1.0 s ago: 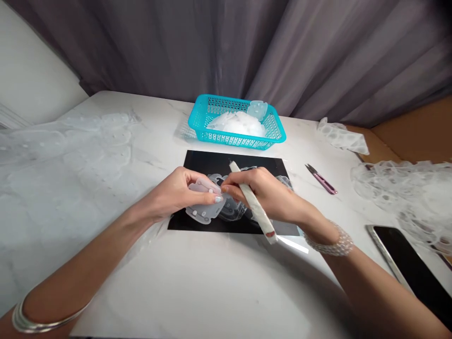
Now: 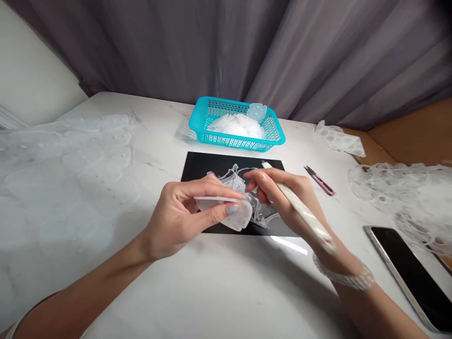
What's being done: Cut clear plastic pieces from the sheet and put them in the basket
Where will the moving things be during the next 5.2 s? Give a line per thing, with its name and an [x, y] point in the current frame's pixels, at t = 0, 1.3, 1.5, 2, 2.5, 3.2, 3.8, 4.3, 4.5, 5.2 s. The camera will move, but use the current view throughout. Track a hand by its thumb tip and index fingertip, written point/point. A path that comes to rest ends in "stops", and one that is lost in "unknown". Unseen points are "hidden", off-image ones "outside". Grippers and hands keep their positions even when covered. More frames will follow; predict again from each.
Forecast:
white craft knife: [298, 205] [310, 212] [268, 233] [300, 211] [307, 144] [303, 236] [291, 191] [268, 233] [271, 244] [264, 273]
clear studded plastic piece: [227, 209] [243, 180] [222, 188] [226, 190] [265, 117] hidden hidden hidden hidden hidden
clear plastic sheet with cut-out holes: [247, 196] [247, 196] [247, 196] [247, 196] [247, 196] [245, 194] [240, 192] stops
left hand: [235, 206]/[247, 201] [223, 180]/[226, 166] [201, 159]/[234, 171] [195, 158]/[236, 170] [222, 190]/[231, 178] [219, 217]/[218, 203] [225, 238]/[228, 211] [224, 247]/[229, 215] [223, 256]/[228, 224] [217, 249]/[233, 229]
right hand: [254, 174]/[245, 185] [265, 182]/[263, 184] [243, 207]/[236, 207] [256, 184]/[246, 188] [280, 118]/[274, 123] [286, 220]/[281, 215] [285, 167]/[260, 168] [234, 212]/[231, 206] [234, 220]/[229, 219] [238, 233]/[226, 230]

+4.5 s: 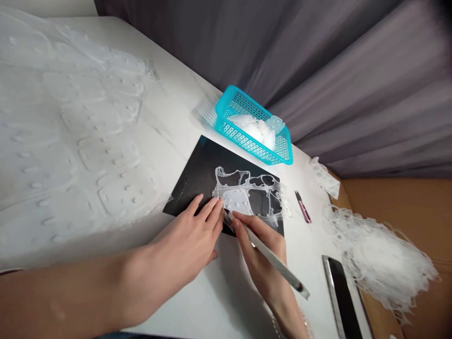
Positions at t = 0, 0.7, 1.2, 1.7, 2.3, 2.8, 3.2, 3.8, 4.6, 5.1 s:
white craft knife: [269, 254] [256, 279] [233, 268] [268, 252] [362, 286] [322, 259] [307, 257] [277, 269] [339, 286] [336, 277]
clear studded plastic piece: [237, 201] [237, 201] [237, 201] [242, 193] [263, 207] [227, 215] [228, 223] [228, 229] [248, 222] [252, 222]
clear plastic sheet with cut-out holes: [248, 194] [247, 196] [249, 195] [252, 192] [269, 195] [276, 200] stops
left hand: [209, 251]/[223, 221] [204, 242]/[224, 228] [205, 247]/[216, 224] [214, 246]/[223, 215] [253, 193]/[252, 208] [243, 209]/[242, 202] [257, 229]/[238, 217] [262, 245]/[248, 219] [271, 229]/[263, 227] [271, 229]/[275, 233]
right hand: [237, 220]/[229, 217] [236, 234]/[225, 227] [228, 220]/[217, 207] [258, 211]/[250, 205] [292, 222]/[300, 217] [291, 212]/[285, 225] [257, 227]/[285, 234] [257, 240]/[271, 253] [273, 239]/[317, 276] [275, 237]/[316, 273]

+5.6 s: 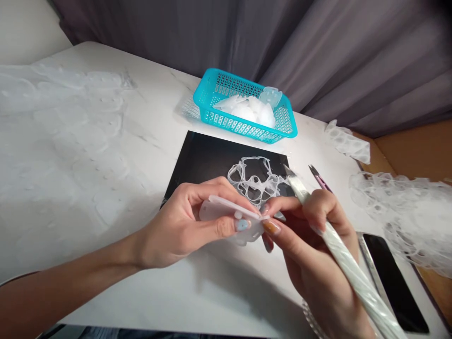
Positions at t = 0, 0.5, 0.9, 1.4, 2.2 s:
left hand: [252, 219]/[260, 220] [250, 221]/[255, 217] [250, 219]/[253, 216] [249, 223]/[251, 221] [244, 223]/[248, 224]
right hand: [265, 221]/[315, 233] [264, 219]/[307, 224] [264, 219]/[305, 224] [264, 221]/[300, 223] [268, 223]/[305, 227]

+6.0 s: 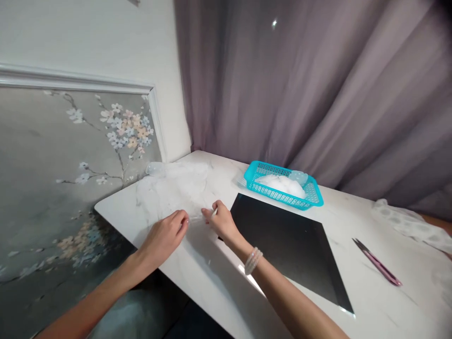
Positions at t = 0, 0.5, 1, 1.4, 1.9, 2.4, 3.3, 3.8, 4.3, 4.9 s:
white craft knife: [215, 212] [285, 246] [449, 243] [375, 237] [332, 249] [320, 255] [302, 272] outside [436, 289] [360, 276]
molded clear plastic sheet: [180, 202] [246, 243] [301, 273] [261, 262] [258, 257] [258, 257] [258, 257] [256, 255] stops
clear studded plastic piece: hidden hidden hidden [300, 234] [300, 234] [300, 234] [300, 234] [401, 261] [292, 255] [288, 258]
right hand: [206, 209]/[213, 208] [247, 189]/[263, 197] [363, 215]/[403, 231] [353, 214]/[335, 217] [299, 228]/[294, 234] [294, 231]/[288, 235] [291, 238]/[282, 226] [416, 250]/[416, 245] unknown

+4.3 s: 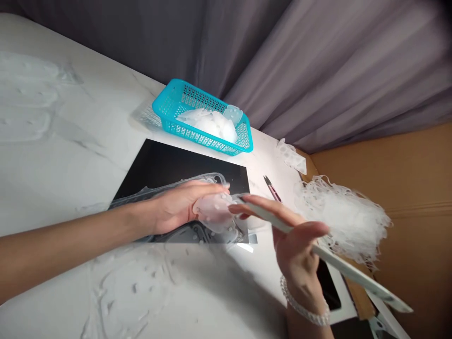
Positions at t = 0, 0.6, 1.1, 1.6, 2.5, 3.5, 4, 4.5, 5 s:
white craft knife: [317, 221] [281, 241] [273, 225] [268, 237] [312, 249] [315, 233] [314, 231] [332, 246] [341, 228]
clear studded plastic piece: [215, 212] [211, 216] [212, 212] [209, 210] [216, 207] [227, 199] [229, 198] [219, 199] [202, 152]
left hand: [230, 183]/[235, 194] [232, 215]/[231, 206] [239, 217]/[229, 202] [230, 213]/[230, 203] [250, 204]/[243, 196] [221, 181]/[239, 186] [216, 178]/[232, 184] [207, 170]/[231, 184] [226, 150]/[227, 138]

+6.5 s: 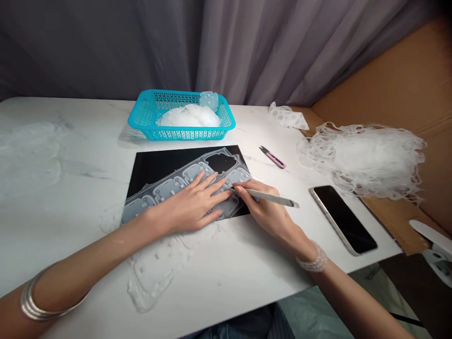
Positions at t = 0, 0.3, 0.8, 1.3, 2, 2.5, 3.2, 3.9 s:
white craft knife: [267, 197] [269, 206] [254, 228] [241, 221] [349, 157] [308, 151] [302, 159] [321, 173]
molded clear plastic sheet: [177, 215] [177, 215] [177, 215] [177, 215] [169, 226] [166, 220] [171, 215] [171, 215]
clear studded plastic piece: [239, 179] [239, 179] [239, 179] [239, 179] [270, 156] [248, 157] [239, 161] [196, 186]
left hand: [221, 210]/[231, 192] [221, 210]/[231, 192] [220, 210]/[227, 192] [216, 209]/[227, 189] [233, 183]/[236, 184] [239, 190]/[250, 194] [202, 170]/[219, 160] [182, 158]/[223, 167]
right hand: [238, 187]/[231, 188] [239, 192]/[235, 197] [235, 199]/[228, 192] [231, 193]/[222, 183] [303, 144]/[290, 138] [284, 138]/[260, 130] [277, 148]/[253, 143] [310, 137]/[286, 163]

